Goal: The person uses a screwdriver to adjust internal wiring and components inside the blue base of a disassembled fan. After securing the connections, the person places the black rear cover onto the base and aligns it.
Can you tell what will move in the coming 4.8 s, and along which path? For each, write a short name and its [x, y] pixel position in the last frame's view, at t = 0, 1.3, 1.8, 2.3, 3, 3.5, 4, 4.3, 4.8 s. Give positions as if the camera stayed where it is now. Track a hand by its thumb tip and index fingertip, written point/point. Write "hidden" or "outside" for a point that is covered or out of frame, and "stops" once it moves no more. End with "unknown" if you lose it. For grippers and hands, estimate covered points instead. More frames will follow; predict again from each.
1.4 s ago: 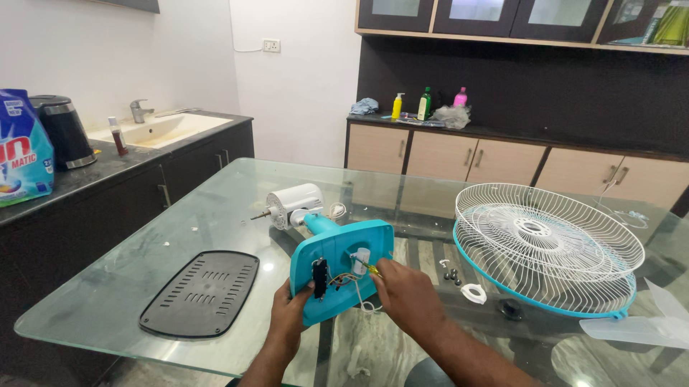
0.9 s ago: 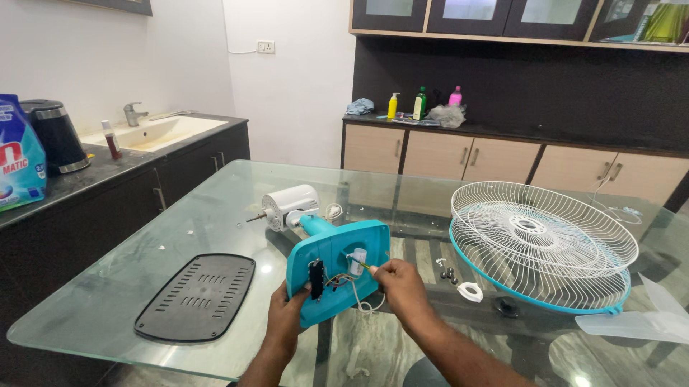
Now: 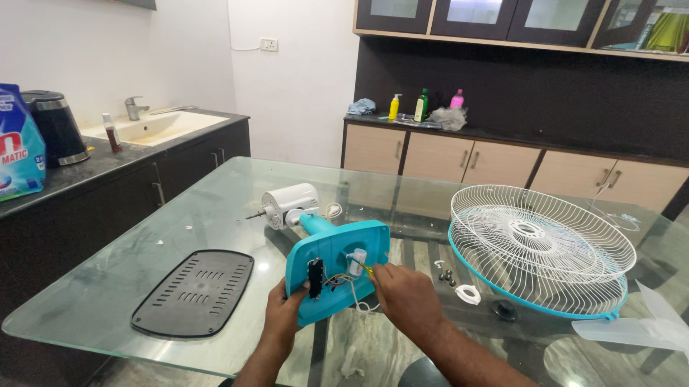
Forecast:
yellow-handled screwdriver: [369, 270] [371, 269] [371, 272] [370, 272] [370, 269] [372, 262] [365, 257] [361, 253] [359, 252]
right hand: [370, 282]/[377, 275] [371, 267]/[370, 275] [368, 277]/[379, 280] [368, 271]/[374, 278] [352, 275]/[364, 270] [359, 265]/[368, 258] [363, 259]/[371, 254] [367, 255]/[366, 241] [368, 256]/[362, 238]

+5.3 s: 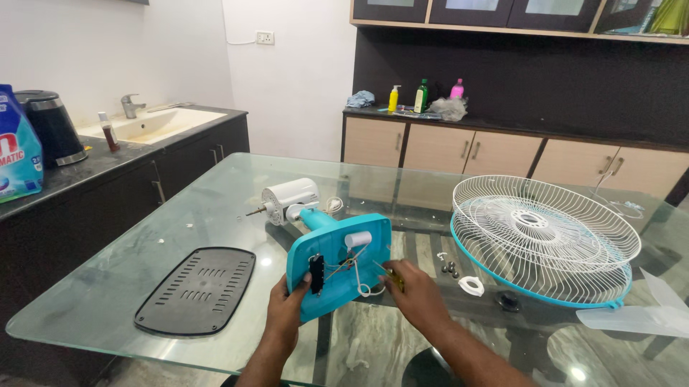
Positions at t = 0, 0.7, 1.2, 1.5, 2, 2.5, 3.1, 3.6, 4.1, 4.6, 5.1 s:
yellow-handled screwdriver: [392, 275] [385, 297] [407, 266] [404, 255] [408, 257] [430, 269] [414, 274] [401, 277] [398, 280] [408, 278] [395, 281]
left hand: [309, 275]/[312, 273] [305, 273]/[312, 272] [305, 274]/[312, 274] [304, 274]/[311, 274] [305, 275]/[311, 275] [306, 275]/[312, 274] [307, 274]/[301, 262] [290, 273]/[301, 261] [288, 271]/[308, 273] stops
right hand: [379, 277]/[383, 265] [384, 303]/[377, 286] [399, 271]/[398, 258] [391, 260]/[392, 240] [391, 258]/[391, 241] [414, 268]/[409, 261] [403, 281]/[399, 268] [394, 285]/[390, 264] [392, 289]/[391, 267] [401, 282]/[404, 263] [389, 289]/[386, 271]

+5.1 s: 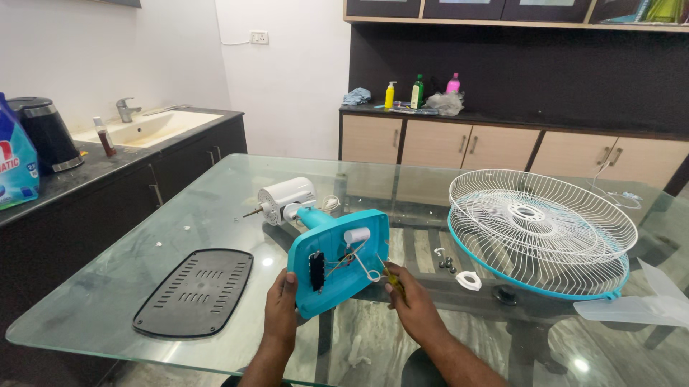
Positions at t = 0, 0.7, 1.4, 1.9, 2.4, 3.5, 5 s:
left hand: [289, 271]/[307, 272] [289, 272]/[300, 263] [291, 273]/[298, 265] [296, 276]/[300, 266] [296, 277]/[293, 265] [285, 278]/[281, 264] [238, 307]/[231, 308]
right hand: [386, 286]/[383, 269] [395, 282]/[395, 262] [396, 284]/[394, 269] [397, 285]/[395, 268] [397, 286]/[395, 271] stops

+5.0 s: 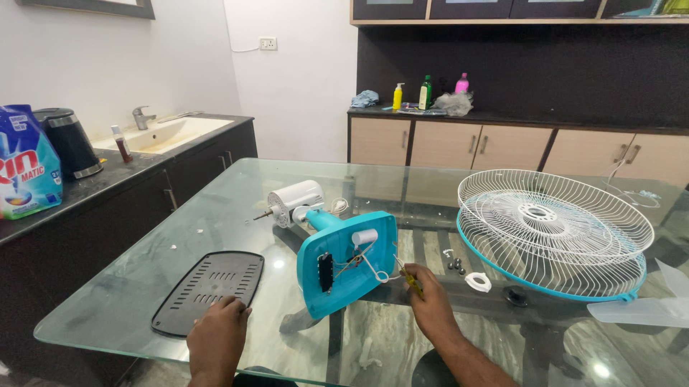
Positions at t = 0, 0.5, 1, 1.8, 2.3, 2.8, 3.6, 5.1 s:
yellow-handled screwdriver: [410, 278] [410, 280] [409, 279] [409, 278] [411, 279] [411, 280] [369, 318] [431, 268]
black vented base cover: [211, 291] [210, 293] [216, 291] [222, 268] [174, 283] [168, 277] [276, 290] [355, 283]
left hand: [248, 310]/[242, 312] [252, 312]/[236, 319] [252, 303]/[237, 313] [202, 268]/[191, 290] [69, 287]/[114, 304] [93, 332]/[126, 322] [235, 297]/[244, 279] [302, 292]/[303, 283]
right hand: [411, 288]/[406, 269] [407, 285]/[405, 269] [407, 286]/[405, 271] [407, 286]/[405, 271] [411, 287]/[406, 271] [408, 286]/[407, 271] [341, 330]/[337, 303] [408, 264]/[407, 258]

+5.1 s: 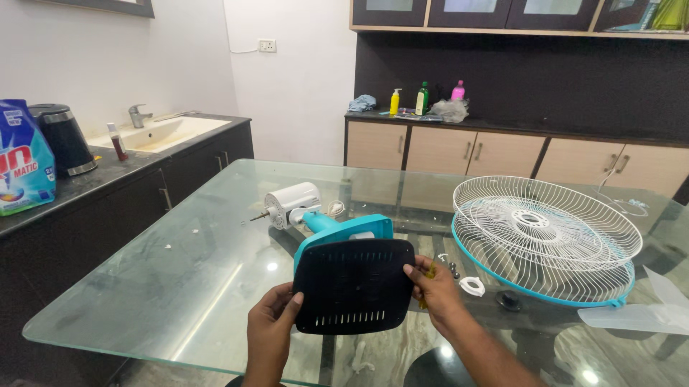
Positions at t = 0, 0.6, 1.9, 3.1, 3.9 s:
yellow-handled screwdriver: [428, 273] hidden [415, 294] [419, 260] [413, 263]
black vented base cover: [353, 286] [369, 279] [328, 264] [335, 274] [344, 271]
left hand: [299, 294]/[301, 285] [346, 307]/[338, 289] [306, 297]/[312, 291] [306, 304]/[318, 299] [321, 305]/[329, 301]
right hand: [406, 268]/[405, 262] [395, 252]/[384, 233] [396, 283]/[397, 268] [397, 253]/[398, 248] [397, 257]/[392, 253]

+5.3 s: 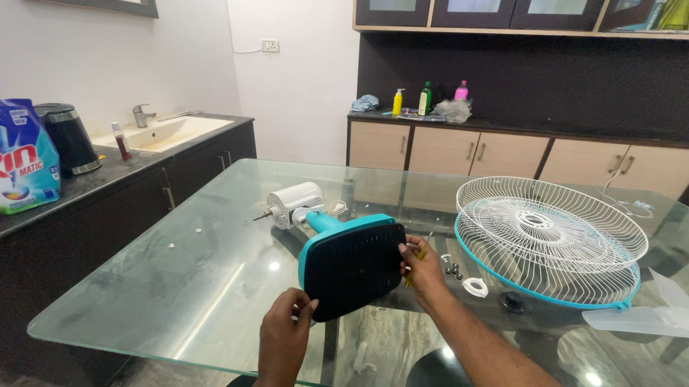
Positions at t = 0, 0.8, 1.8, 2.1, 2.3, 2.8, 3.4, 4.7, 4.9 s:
yellow-handled screwdriver: [418, 254] [415, 254] [408, 268] [408, 268] [409, 266] [410, 269] [410, 274] [402, 278] [400, 277]
left hand: [316, 301]/[308, 306] [313, 292]/[296, 265] [321, 300]/[294, 260] [321, 299]/[294, 258] [321, 299]/[294, 259] [318, 292]/[300, 269] [319, 291]/[303, 277] [314, 288]/[295, 267] [313, 283]/[300, 274]
right hand: [400, 246]/[400, 241] [396, 246]/[399, 239] [392, 263]/[396, 271] [393, 262]/[394, 270] [394, 260]/[395, 269] [393, 264]/[395, 268] [394, 269]/[395, 262] [385, 273]/[395, 270] [385, 275]/[394, 274]

